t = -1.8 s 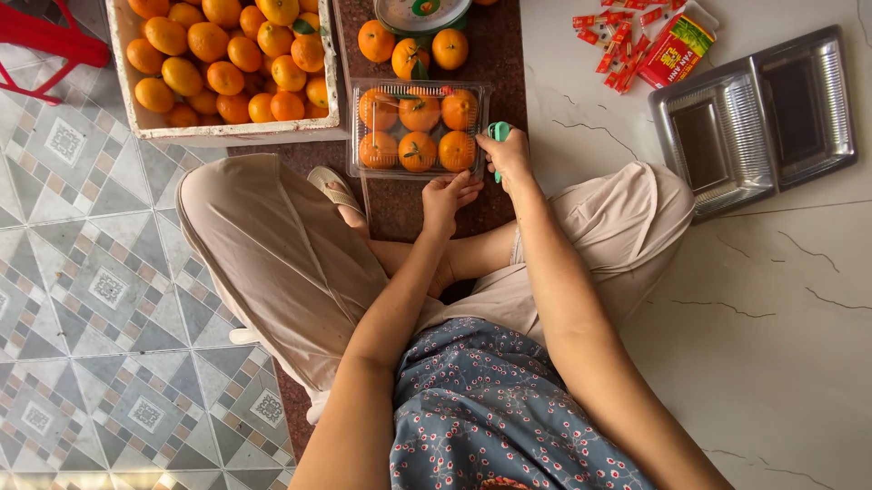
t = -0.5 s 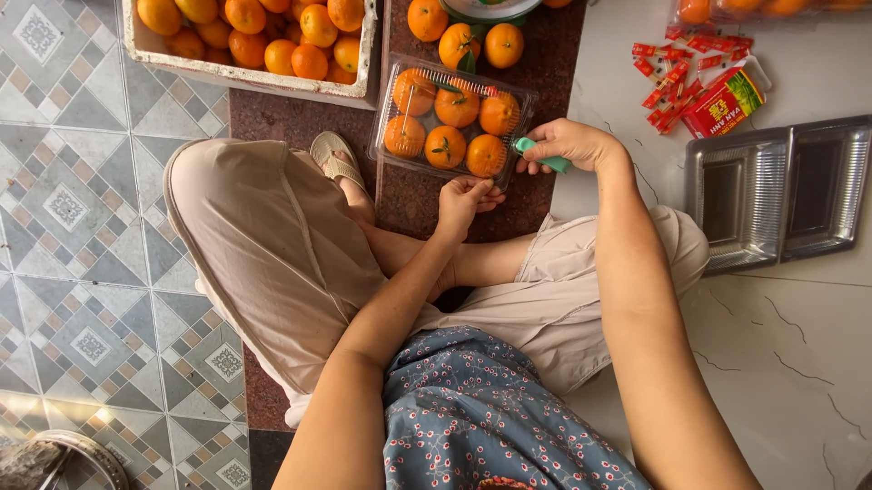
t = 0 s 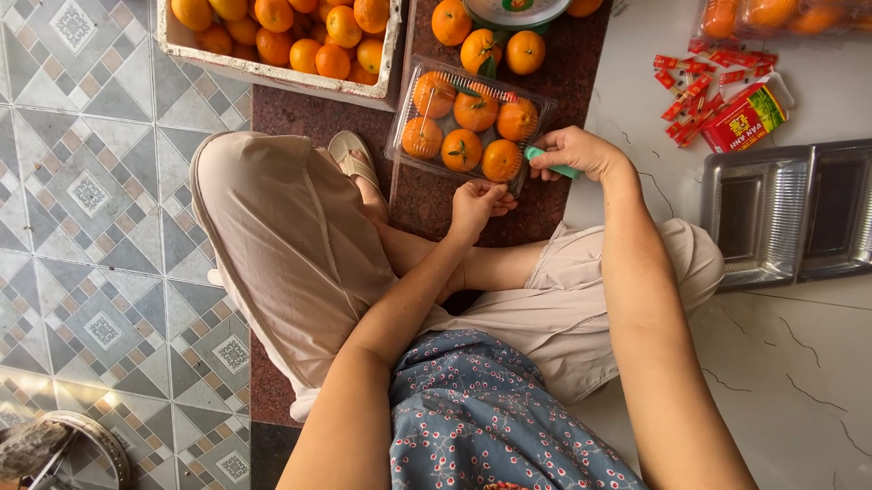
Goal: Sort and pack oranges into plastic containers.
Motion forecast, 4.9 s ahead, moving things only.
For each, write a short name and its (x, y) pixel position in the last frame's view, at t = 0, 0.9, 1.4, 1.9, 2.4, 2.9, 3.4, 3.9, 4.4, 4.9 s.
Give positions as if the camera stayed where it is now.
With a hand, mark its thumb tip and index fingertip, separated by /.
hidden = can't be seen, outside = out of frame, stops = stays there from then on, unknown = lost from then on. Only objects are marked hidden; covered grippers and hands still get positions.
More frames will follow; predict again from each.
clear plastic box of six oranges: (469, 128) (463, 120) (455, 120) (452, 113) (455, 110) (455, 106) (459, 103) (465, 107) (480, 103) (479, 103)
small green stapler: (550, 162) (559, 137) (539, 141) (535, 145) (531, 171) (530, 158) (533, 158) (543, 141) (567, 104) (564, 148)
left hand: (502, 183)/(503, 190) (496, 175)/(496, 183) (510, 167)/(511, 174) (498, 164)/(496, 170) (501, 163)/(500, 170) (502, 160)/(502, 166) (507, 159)/(505, 166) (513, 159)/(513, 167) (474, 146)/(476, 153) (467, 153)/(452, 156)
right hand: (533, 162)/(529, 160) (530, 143)/(534, 142) (516, 143)/(518, 145) (511, 147)/(513, 148) (515, 165)/(513, 172) (515, 153)/(508, 156) (519, 152)/(513, 150) (518, 144)/(524, 144) (546, 113)/(551, 104) (542, 140)/(551, 140)

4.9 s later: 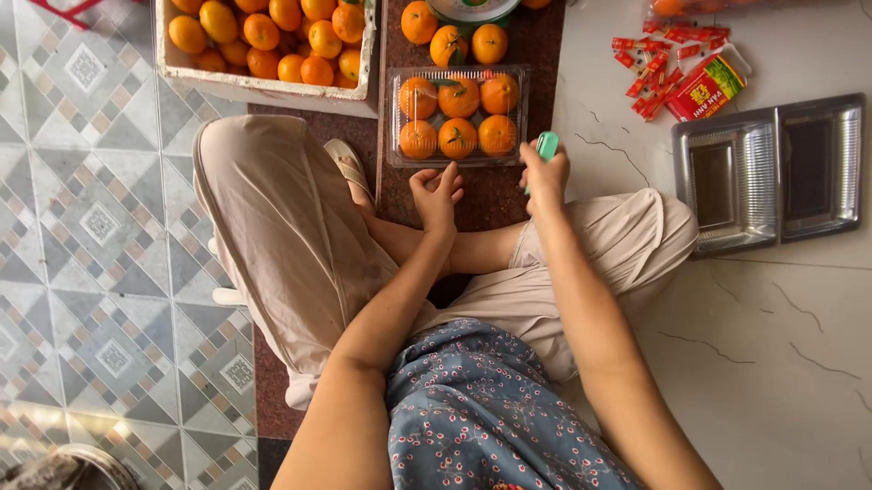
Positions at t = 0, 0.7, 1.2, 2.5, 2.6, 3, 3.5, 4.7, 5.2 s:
clear plastic box of six oranges: (458, 117) (461, 130) (460, 131) (463, 129) (462, 130) (468, 132) (466, 126) (469, 129) (473, 131)
small green stapler: (544, 152) (508, 186) (513, 183) (495, 197) (514, 206) (524, 188) (525, 188) (507, 183) (520, 182)
left hand: (451, 165)/(438, 169) (461, 174)/(458, 177) (482, 175)/(484, 178) (484, 172)/(485, 177) (484, 172)/(483, 175) (471, 183)/(462, 183) (428, 174)/(428, 177) (470, 176)/(469, 185) (476, 184)/(478, 187)
right hand: (521, 147)/(531, 145) (491, 172)/(497, 174) (494, 172)/(500, 175) (490, 178)/(489, 181) (503, 184)/(505, 194) (509, 171)/(512, 178) (518, 168)/(514, 171) (488, 174)/(489, 174) (507, 166)/(506, 172)

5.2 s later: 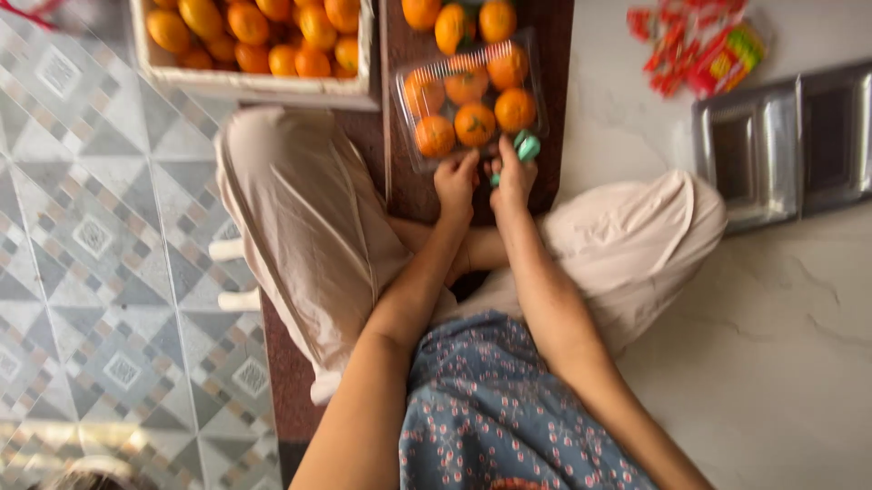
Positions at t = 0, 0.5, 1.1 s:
small green stapler: (519, 152) (517, 154) (500, 181)
right hand: (506, 136)/(505, 143) (499, 143)/(500, 147) (496, 158)/(487, 169)

